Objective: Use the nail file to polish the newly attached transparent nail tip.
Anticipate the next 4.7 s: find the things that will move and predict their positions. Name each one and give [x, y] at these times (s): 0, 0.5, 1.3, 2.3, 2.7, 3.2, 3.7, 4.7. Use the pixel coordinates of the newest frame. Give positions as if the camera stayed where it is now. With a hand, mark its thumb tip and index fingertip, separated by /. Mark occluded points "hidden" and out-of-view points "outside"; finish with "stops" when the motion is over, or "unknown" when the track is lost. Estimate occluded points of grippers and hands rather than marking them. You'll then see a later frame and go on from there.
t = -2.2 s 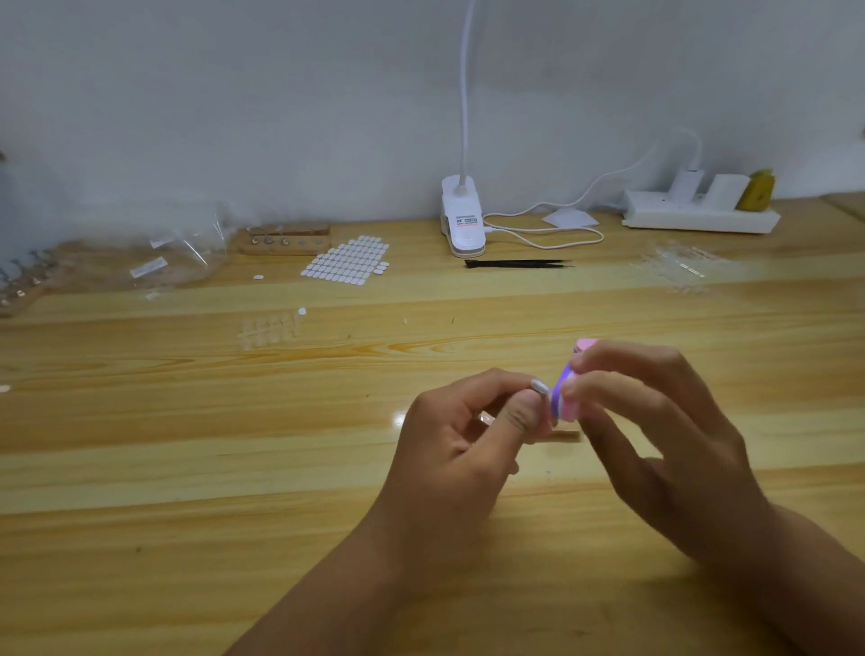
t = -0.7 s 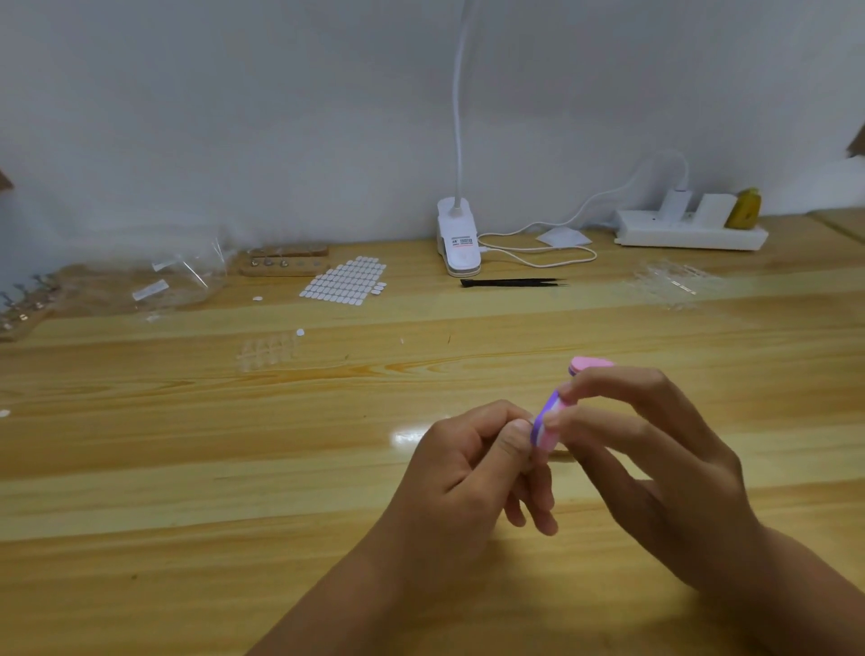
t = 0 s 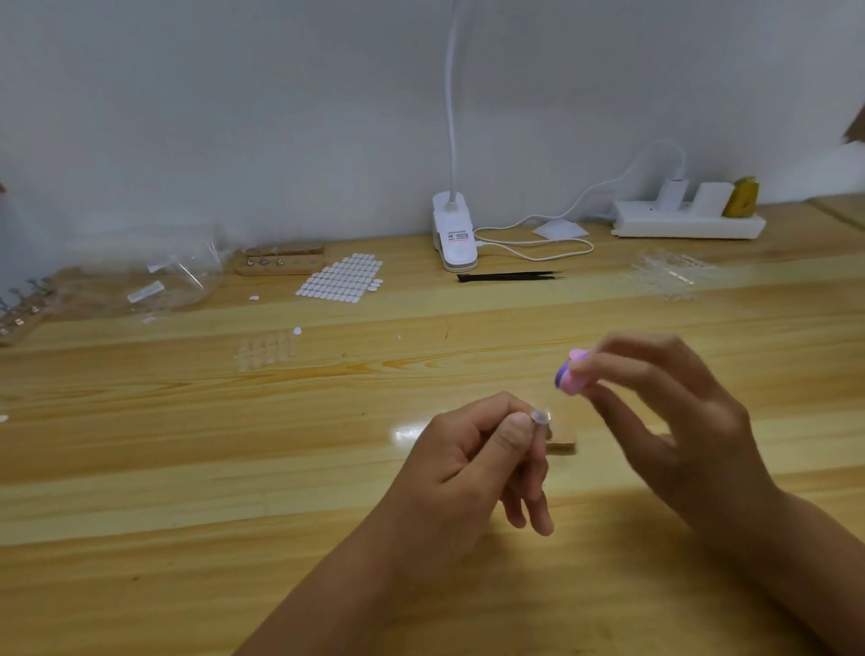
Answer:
pink and purple oval nail buffer: [573, 373] [555, 398] [537, 435] [565, 387] [569, 378] [608, 393] [616, 390] [616, 390]
metal holder peg with clear nail tip: [539, 419] [525, 409] hidden [527, 417] [518, 405] [537, 417] [366, 369] [352, 368]
left hand: [526, 413]/[540, 462] [518, 409]/[544, 446] [522, 411]/[537, 460] [517, 409]/[533, 450] [503, 411]/[528, 428] [531, 425]/[540, 425] [366, 376]/[373, 379] [357, 373]/[358, 370]
right hand: [583, 383]/[569, 366] [572, 401]/[562, 377] [561, 425]/[543, 400] [575, 400]/[570, 360] [578, 392]/[566, 354] [592, 392]/[578, 375] [378, 310]/[373, 306] [394, 328]/[389, 329]

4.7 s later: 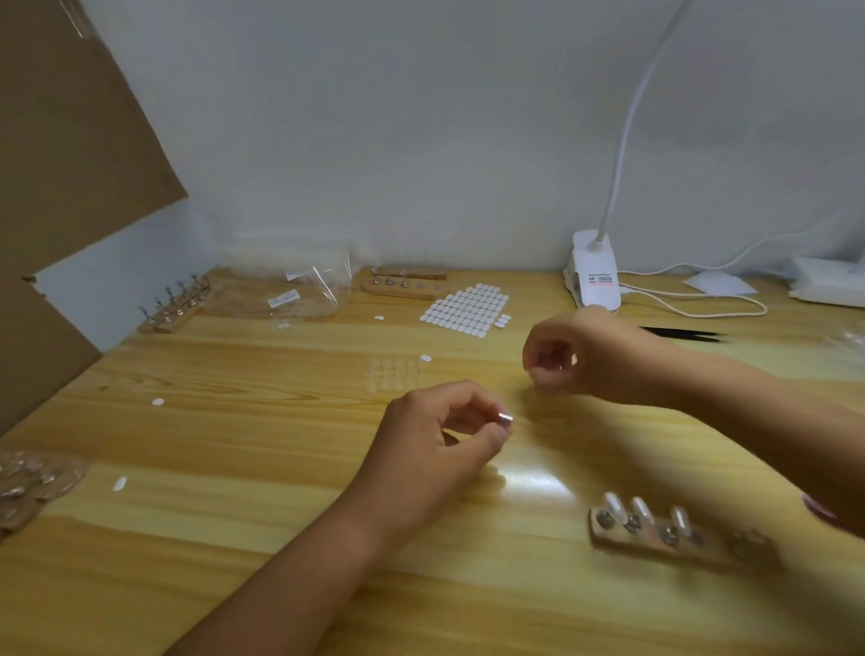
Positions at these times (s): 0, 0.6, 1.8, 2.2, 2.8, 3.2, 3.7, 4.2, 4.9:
pink and purple oval nail buffer: [818, 509] [818, 509] [818, 509] [818, 509] [818, 509] [818, 509] [818, 509] [818, 509] [841, 510]
metal holder peg with clear nail tip: [504, 421] [631, 463] [696, 635] [703, 626] [707, 631] [705, 631] [727, 595] [752, 622] [684, 547]
left hand: [508, 427]/[512, 425] [631, 470]/[644, 461] [699, 653]/[694, 613] [712, 646]/[702, 613] [722, 604]/[692, 619] [684, 606]/[687, 632] [722, 633]/[705, 551] outside/[765, 566] [726, 612]/[696, 520]
right hand: [535, 376]/[529, 376] [636, 463]/[635, 453] [712, 636]/[698, 631] [741, 636]/[722, 599] [723, 610]/[717, 623] [753, 655]/outside [742, 588]/[743, 597] [773, 619]/[756, 623] [825, 518]/[813, 492]

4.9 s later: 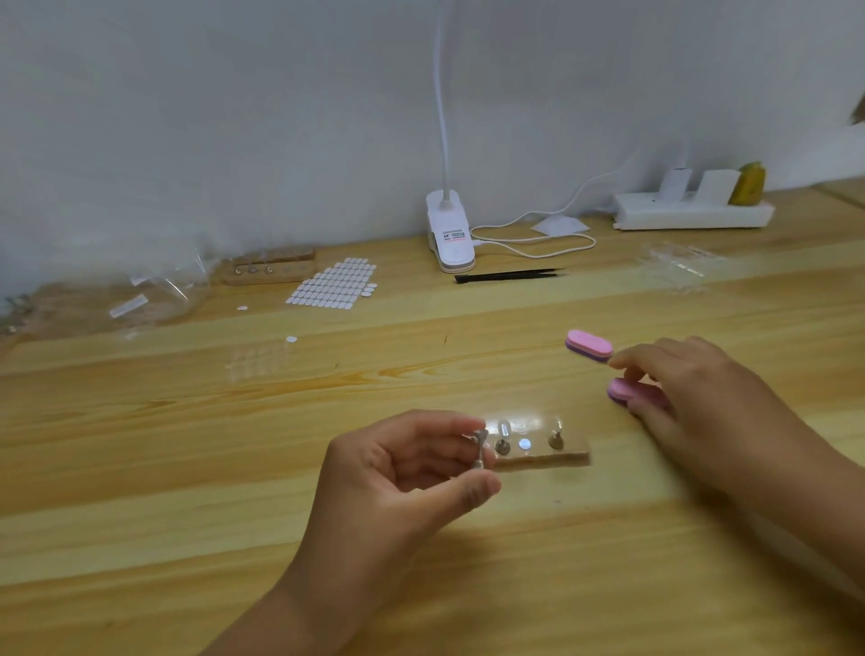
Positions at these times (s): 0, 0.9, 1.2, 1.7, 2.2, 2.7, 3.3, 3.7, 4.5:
pink and purple oval nail buffer: [635, 394] [513, 453] [508, 460] [515, 459] [529, 422] [518, 456] [562, 399] [517, 457] [527, 442]
metal holder peg with clear nail tip: [480, 449] [506, 487] [510, 493] [508, 492] [510, 483] [510, 492] [490, 444] [496, 459] [499, 462]
left hand: [509, 491]/[491, 424] [529, 504]/[521, 446] [530, 506]/[519, 450] [530, 510]/[525, 452] [528, 519]/[515, 458] [534, 527]/[522, 463] [490, 459]/[504, 438] [504, 469]/[515, 465] [496, 466]/[514, 469]
right hand: [626, 403]/[617, 384] [536, 454]/[515, 429] [550, 452]/[516, 428] [547, 455]/[521, 427] [556, 426]/[531, 403] [542, 452]/[513, 431] [606, 426]/[558, 358] [530, 463]/[514, 436] [549, 437]/[526, 424]

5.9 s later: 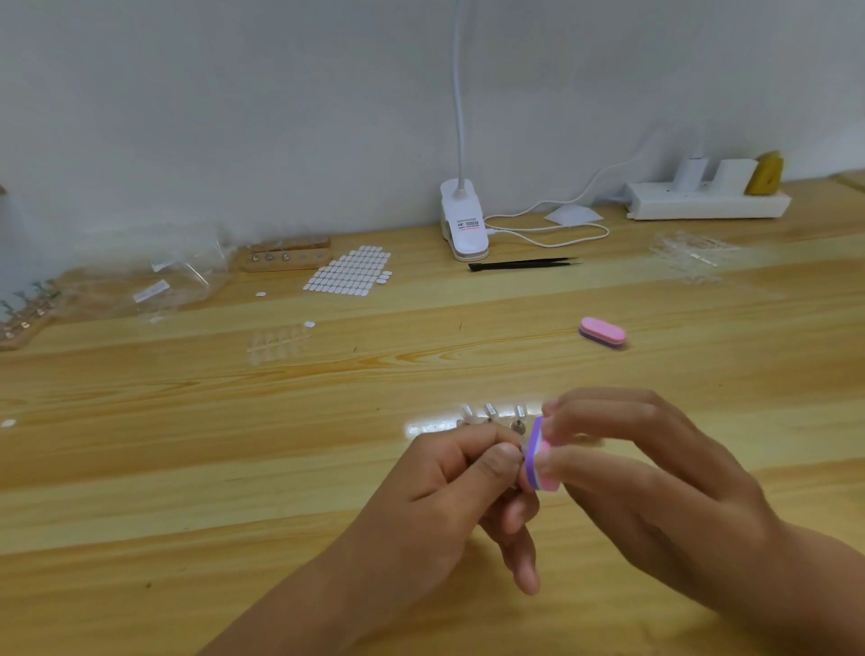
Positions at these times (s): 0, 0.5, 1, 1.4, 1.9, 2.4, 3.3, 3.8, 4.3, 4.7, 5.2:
pink and purple oval nail buffer: [542, 453] [532, 457] [540, 443] [536, 457] [533, 453] [555, 404] [530, 435] [530, 435] [585, 389] [572, 429] [618, 397]
metal holder peg with clear nail tip: [523, 460] [524, 456] [525, 451] [526, 452] [527, 453] [528, 453] hidden hidden [519, 442] [523, 439] [543, 417]
left hand: [519, 444]/[538, 500] [519, 444]/[535, 496] [524, 445]/[534, 497] [529, 436]/[540, 494] [518, 448]/[532, 499] [520, 446]/[530, 496] [513, 445]/[538, 451] [515, 445]/[536, 453] [512, 439]/[531, 455] [517, 432]/[542, 454] [520, 443]/[519, 401]
right hand: [565, 444]/[535, 429] [558, 448]/[527, 434] [564, 438]/[532, 427] [558, 454]/[534, 442] [554, 452]/[529, 435] [576, 411]/[557, 396] [561, 430]/[525, 416] [560, 428]/[525, 415] [589, 399]/[567, 371] [538, 457]/[521, 426] [552, 436]/[567, 417]

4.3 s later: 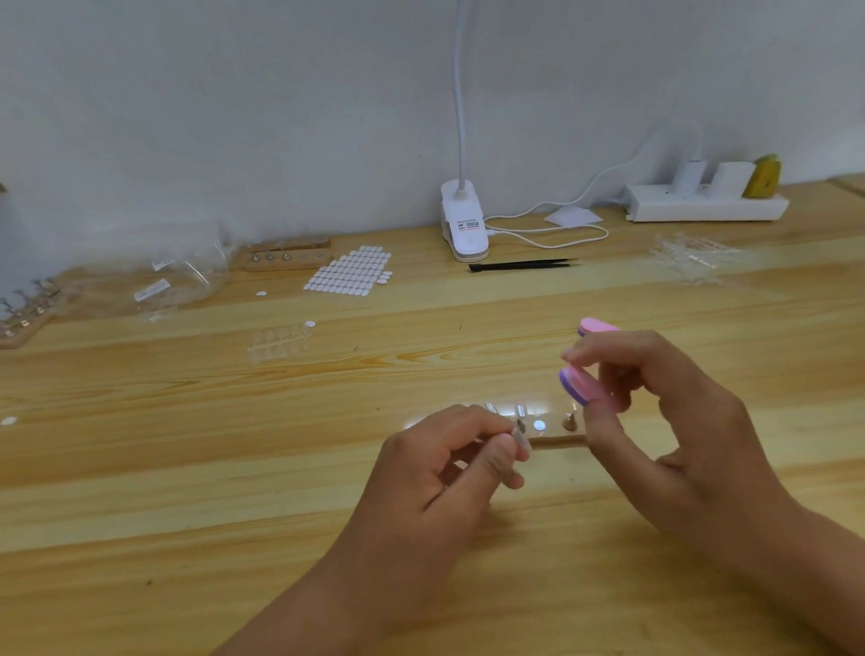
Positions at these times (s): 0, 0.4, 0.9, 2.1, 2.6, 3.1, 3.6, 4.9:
pink and purple oval nail buffer: [585, 388] [572, 428] [618, 396] [568, 394] [586, 419] [575, 403] [551, 445] [553, 401]
metal holder peg with clear nail tip: [520, 441] [524, 438] [544, 417] [541, 425] stops
metal holder peg with clear nail tip: [520, 417] [520, 417] [520, 417] [517, 431] [520, 457] [508, 433] [533, 466] [524, 447]
left hand: [513, 437]/[532, 453] [518, 431]/[543, 453] [521, 442]/[520, 400] [483, 429]/[478, 415] [538, 460]/[534, 410] [541, 467]/[515, 404] [563, 494]/[546, 437] [553, 487]/[533, 420]
right hand: [590, 399]/[567, 371] [538, 456]/[522, 425] [553, 436]/[568, 416] [515, 418]/[530, 406] [529, 436]/[521, 433] [580, 387]/[530, 347] [547, 434]/[566, 402] [566, 408]/[562, 379]

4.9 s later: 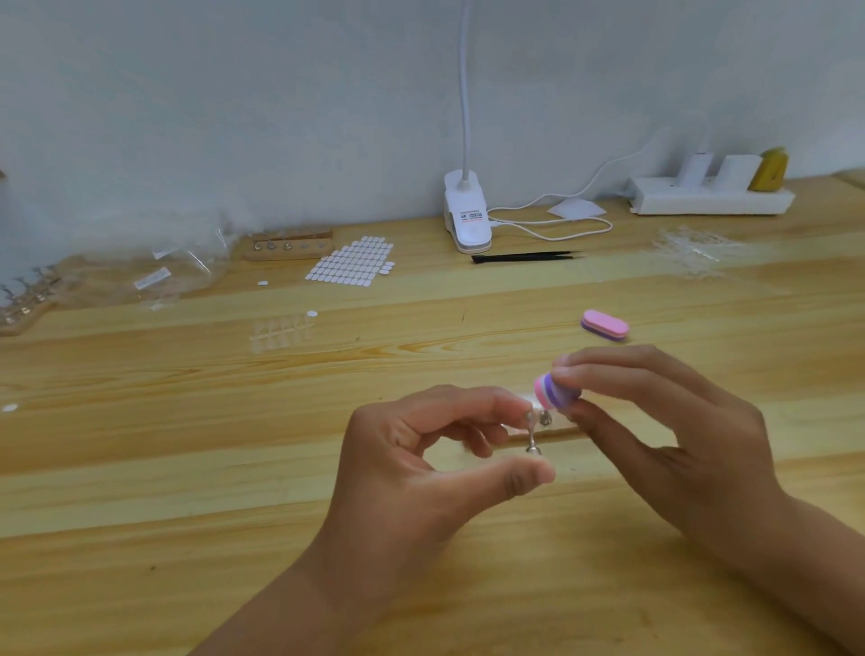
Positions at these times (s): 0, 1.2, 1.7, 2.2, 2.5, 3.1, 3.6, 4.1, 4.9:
pink and purple oval nail buffer: [557, 391] [519, 436] [522, 428] [545, 404] [547, 408] [541, 418] [565, 379] [524, 440] [516, 447]
metal holder peg with clear nail tip: [531, 434] [520, 456] [518, 451] [520, 434] [530, 435] [531, 442] [512, 412] hidden hidden
left hand: [557, 475]/[538, 409] [546, 481]/[537, 416] [545, 477]/[540, 423] [546, 468]/[533, 409] [554, 464]/[543, 404] [556, 461]/[545, 399] [520, 437]/[518, 384] [524, 419]/[527, 428] [518, 430]/[533, 436]
right hand: [570, 399]/[566, 369] [547, 426]/[523, 410] [552, 428]/[521, 407] [562, 413]/[549, 385] [562, 410]/[554, 386] [560, 417]/[553, 392] [580, 389]/[573, 353] [542, 428]/[523, 410] [536, 430]/[520, 413]

